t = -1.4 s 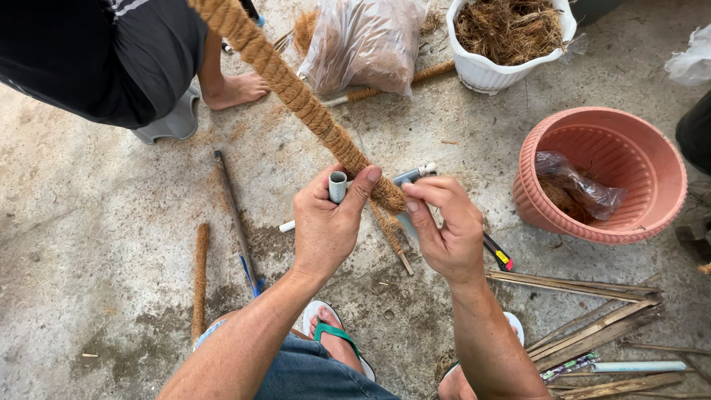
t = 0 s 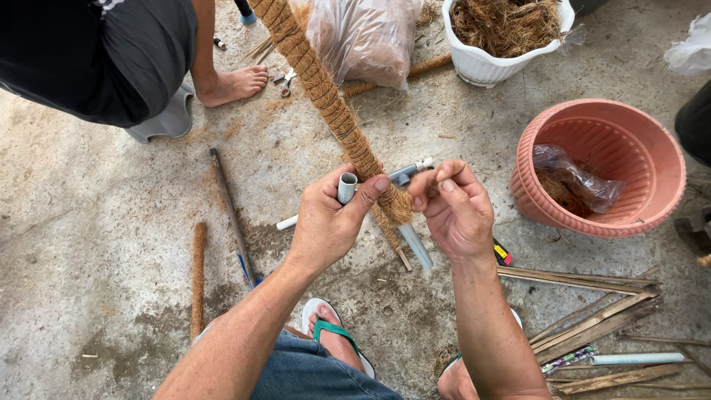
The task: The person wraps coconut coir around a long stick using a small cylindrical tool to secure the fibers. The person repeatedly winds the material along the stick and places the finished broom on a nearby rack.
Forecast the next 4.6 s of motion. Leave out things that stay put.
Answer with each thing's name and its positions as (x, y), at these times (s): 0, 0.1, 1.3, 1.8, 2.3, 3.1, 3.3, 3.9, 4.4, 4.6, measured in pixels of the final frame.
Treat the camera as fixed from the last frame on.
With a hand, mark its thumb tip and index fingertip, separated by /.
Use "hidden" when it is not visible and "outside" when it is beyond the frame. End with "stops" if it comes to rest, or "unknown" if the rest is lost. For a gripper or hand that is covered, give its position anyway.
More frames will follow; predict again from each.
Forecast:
long coir-wrapped pole: (328, 102) (330, 102) (366, 179) (361, 196) (349, 196) (332, 207) stops
short gray pipe spool with black thread: (347, 189) (347, 189) (369, 234) (365, 233) (361, 232) (365, 213) (371, 210) (369, 205) stops
left hand: (383, 182)/(374, 194) (384, 185)/(384, 182) (383, 237)/(382, 236) (382, 228)/(378, 232) (377, 229)/(374, 231) (362, 204)/(373, 200) (368, 201)/(379, 193) (367, 196)/(375, 189) (369, 196)/(380, 186) (363, 198)/(379, 186)
right hand: (448, 183)/(441, 176) (446, 180)/(441, 173) (386, 232)/(383, 234) (381, 225)/(381, 227) (379, 204)/(379, 207) (383, 205)/(383, 207) (381, 205)/(379, 206) (381, 198)/(380, 189) (377, 202)/(384, 200) (377, 202)/(385, 200)

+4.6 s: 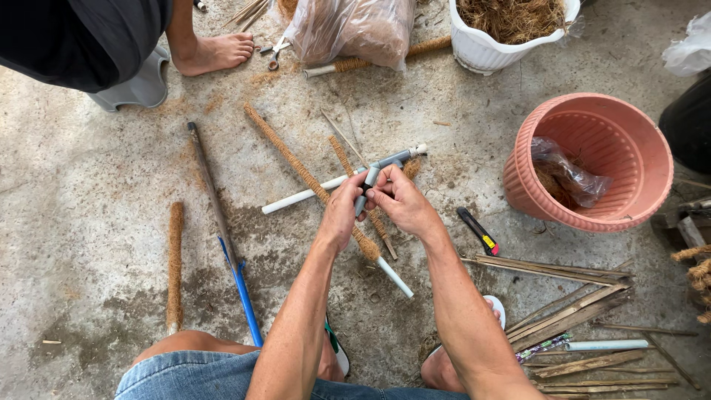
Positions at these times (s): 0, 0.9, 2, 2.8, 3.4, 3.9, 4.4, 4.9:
short gray pipe spool with black thread: (366, 190) (366, 180) (369, 177) (373, 179) (377, 170) (376, 169) (377, 168) (371, 165)
left hand: (356, 186)/(372, 173) (365, 183)/(368, 159) (367, 181)/(371, 168) (380, 184)/(376, 174) (374, 175)/(376, 168) (377, 173)/(382, 173) (381, 173)/(384, 163) (371, 168)/(371, 167)
right hand: (370, 191)/(378, 188) (375, 183)/(373, 176) (383, 183)/(383, 187) (385, 186)/(383, 186) (382, 181)/(381, 183) (380, 178)/(380, 184) (381, 178)/(382, 183) (396, 170)/(386, 172)

